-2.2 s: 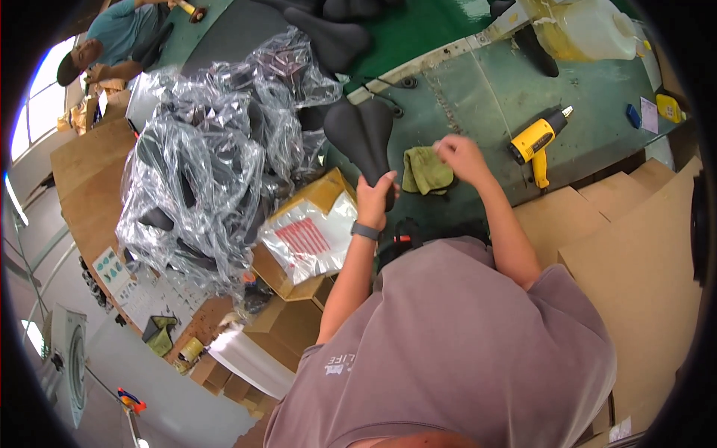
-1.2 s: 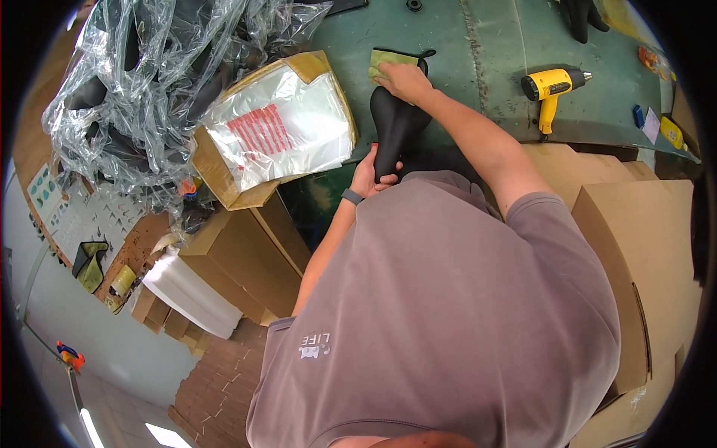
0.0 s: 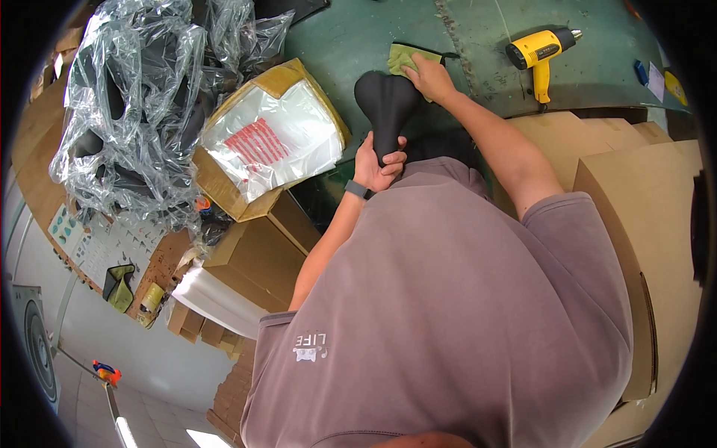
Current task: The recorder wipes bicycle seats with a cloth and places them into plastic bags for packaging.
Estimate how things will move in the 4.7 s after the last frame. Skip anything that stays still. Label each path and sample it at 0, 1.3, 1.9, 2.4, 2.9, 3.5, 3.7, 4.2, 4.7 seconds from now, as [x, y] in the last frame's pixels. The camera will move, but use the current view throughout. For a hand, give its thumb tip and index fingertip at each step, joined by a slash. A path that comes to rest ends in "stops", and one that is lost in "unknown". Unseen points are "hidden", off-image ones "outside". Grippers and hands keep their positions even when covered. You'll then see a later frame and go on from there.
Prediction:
black bicycle seat: [387, 106] [379, 112] [372, 106] [344, 100] [341, 138] [328, 97] [351, 83] [359, 98] [357, 95]
green cloth: [412, 62] [400, 89] [403, 57] [417, 38] stops
small black tool with cord: outside outside outside outside outside outside [379, 8] [393, 132] [382, 128]
left hand: [374, 127]/[398, 141] [385, 135]/[399, 140] [364, 139]/[384, 142] [357, 179]/[330, 145] [301, 151]/[312, 125] [361, 131]/[364, 109] [368, 105]/[380, 103] [358, 119]/[385, 119] [363, 116]/[388, 118]
right hand: [403, 69]/[413, 62] [393, 101]/[407, 96] [387, 62]/[398, 55] [360, 166]/[363, 99] [388, 174]/[382, 144] [377, 81]/[385, 63] outside [356, 118]/[385, 99] [352, 115]/[377, 99]

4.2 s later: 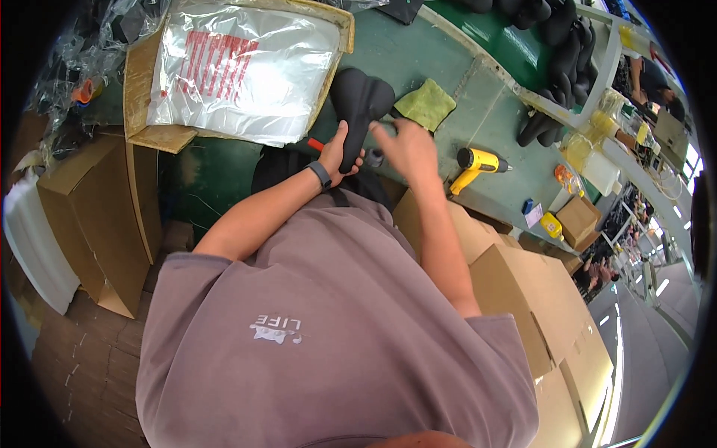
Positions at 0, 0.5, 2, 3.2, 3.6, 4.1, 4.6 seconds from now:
black bicycle seat: [358, 106] [351, 101] [408, 126] [256, 114] [261, 139] [491, 50] hidden
small black tool with cord: [375, 157] [358, 145] hidden [411, 114] [411, 114] hidden hidden
clear plastic bag with red print: [241, 73] [241, 73] [241, 73] [218, 75] [162, 112] [505, 51] hidden
left hand: [342, 120]/[359, 139] [348, 123]/[362, 140] [345, 167]/[354, 133] [236, 78]/[240, 75] [173, 156]/[170, 151] [366, 65]/[375, 64] outside
right hand: [376, 126]/[397, 131] [360, 118]/[383, 124] [360, 160]/[416, 134] [287, 136]/[302, 97] [309, 167]/[343, 113] [457, 75]/[471, 73] outside

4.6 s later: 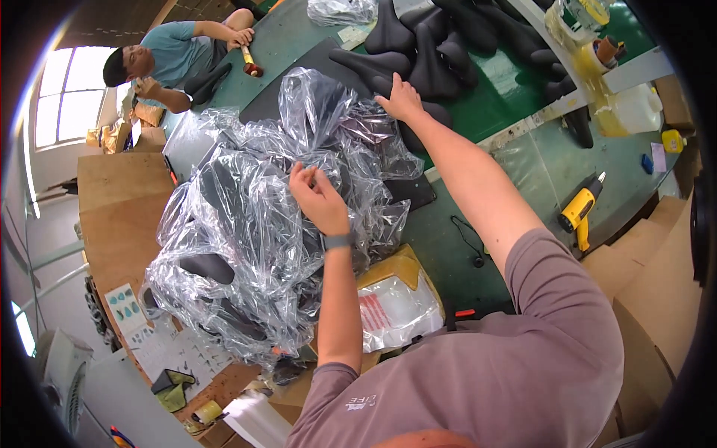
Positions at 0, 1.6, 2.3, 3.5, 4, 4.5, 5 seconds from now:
black bicycle seat: [423, 119] [425, 416] [401, 442] [453, 403] [405, 317] [409, 346] [330, 121]
clear plastic bag with red print: [392, 311] [392, 311] [392, 311] [392, 311] [374, 312] [395, 365] [340, 125]
left hand: [319, 171]/[313, 168] [423, 415]/[373, 404] [374, 447]/[372, 437] [409, 291]/[408, 289] [378, 310]/[383, 306] [384, 410]/[389, 407] [318, 154]/[311, 148]
right hand: [379, 96]/[399, 73] [475, 421]/[450, 416] [474, 431]/[450, 438] [501, 420]/[462, 403] [436, 334]/[432, 308] [454, 356]/[440, 347] [447, 254]/[447, 219]

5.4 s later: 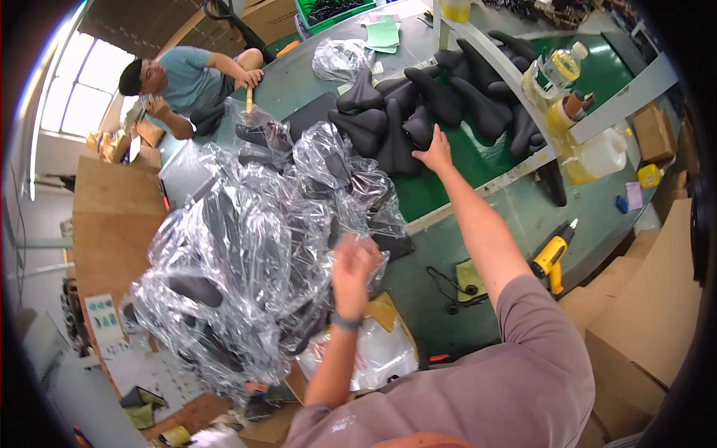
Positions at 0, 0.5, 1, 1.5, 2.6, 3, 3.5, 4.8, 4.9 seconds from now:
black bicycle seat: [419, 127] [458, 247] [415, 375] [386, 446] [443, 406] [399, 366] [368, 370] [265, 163] [265, 163]
black bicycle seat: hidden hidden hidden hidden hidden hidden [480, 255] [485, 178] [488, 225]
clear plastic bag with red print: [370, 353] [370, 353] [370, 353] [370, 353] [370, 353] [345, 366] [333, 417] [261, 158] [261, 158]
left hand: [366, 252]/[357, 238] [408, 316]/[399, 295] [439, 409]/[411, 368] [360, 447]/[332, 425] [392, 335]/[388, 335] [369, 346]/[376, 344] [348, 437]/[355, 435] [401, 332]/[400, 318] [402, 340]/[400, 326]
right hand: [416, 151]/[438, 121] [476, 249]/[482, 231] [486, 351]/[458, 332] [426, 440]/outside [451, 412]/[459, 396] [418, 383]/[421, 359] [399, 379]/[399, 354] [491, 213]/[496, 198] [503, 260]/[482, 244]

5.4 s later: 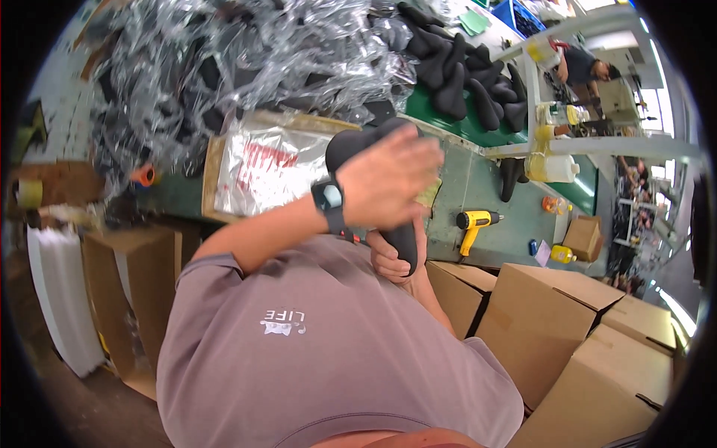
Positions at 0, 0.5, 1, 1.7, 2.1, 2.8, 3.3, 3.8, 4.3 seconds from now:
black bicycle seat: [375, 179] [361, 210] [354, 206] [355, 196] [312, 195] [415, 65] [404, 5] [404, 5] hidden
black bicycle seat: [450, 95] [450, 95] [450, 95] [450, 95] [450, 95] [450, 95] [450, 95] [437, 112] [416, 166]
clear plastic bag with red print: [272, 168] [272, 168] [272, 168] [279, 175] [259, 188] [405, 85] [402, 3] [402, 3] hidden
left hand: [427, 202]/[437, 175] [341, 200]/[333, 159] [322, 160]/[316, 161] [303, 183]/[305, 179] [301, 201]/[302, 197] [398, 93]/[388, 86] [380, 92]/[376, 86] [368, 169]/[369, 161] [359, 155]/[360, 145]
right hand: [419, 208]/[366, 215] [401, 239]/[337, 240] [398, 243]/[334, 248] [348, 234]/[366, 208] [325, 220]/[331, 183] [397, 200]/[400, 180] [439, 119]/[449, 116] [439, 92]/[452, 97] [425, 205]/[395, 191]

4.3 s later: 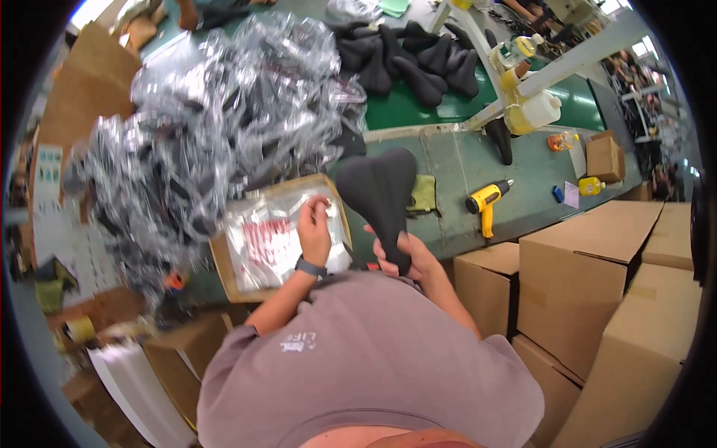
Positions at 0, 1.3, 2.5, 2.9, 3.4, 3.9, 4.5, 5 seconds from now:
black bicycle seat: [381, 196] [382, 228] [308, 241] [336, 210] [295, 99] [293, 44] hidden hidden
black bicycle seat: [422, 83] [422, 83] [422, 83] [422, 83] [422, 83] [401, 84] [405, 174] [412, 195]
clear plastic bag with red print: [280, 237] [280, 237] [267, 244] [343, 222] [294, 97] [288, 50] hidden hidden
clear plastic bag with red print: hidden hidden hidden hidden [376, 155] [316, 199] [286, 238] [276, 240]
left hand: [327, 208]/[325, 198] [326, 235]/[320, 235] [299, 261]/[298, 260] [302, 306]/[313, 305] [278, 85]/[290, 84] [329, 192]/[331, 178] [294, 250]/[273, 229] [308, 245]/[296, 226]
right hand: [403, 230]/[373, 227] [364, 299]/[382, 268] [330, 258]/[320, 230] [353, 252]/[353, 237] [355, 214]/[355, 204] [399, 79]/[413, 71] [409, 162]/[424, 155] [391, 227]/[413, 217]

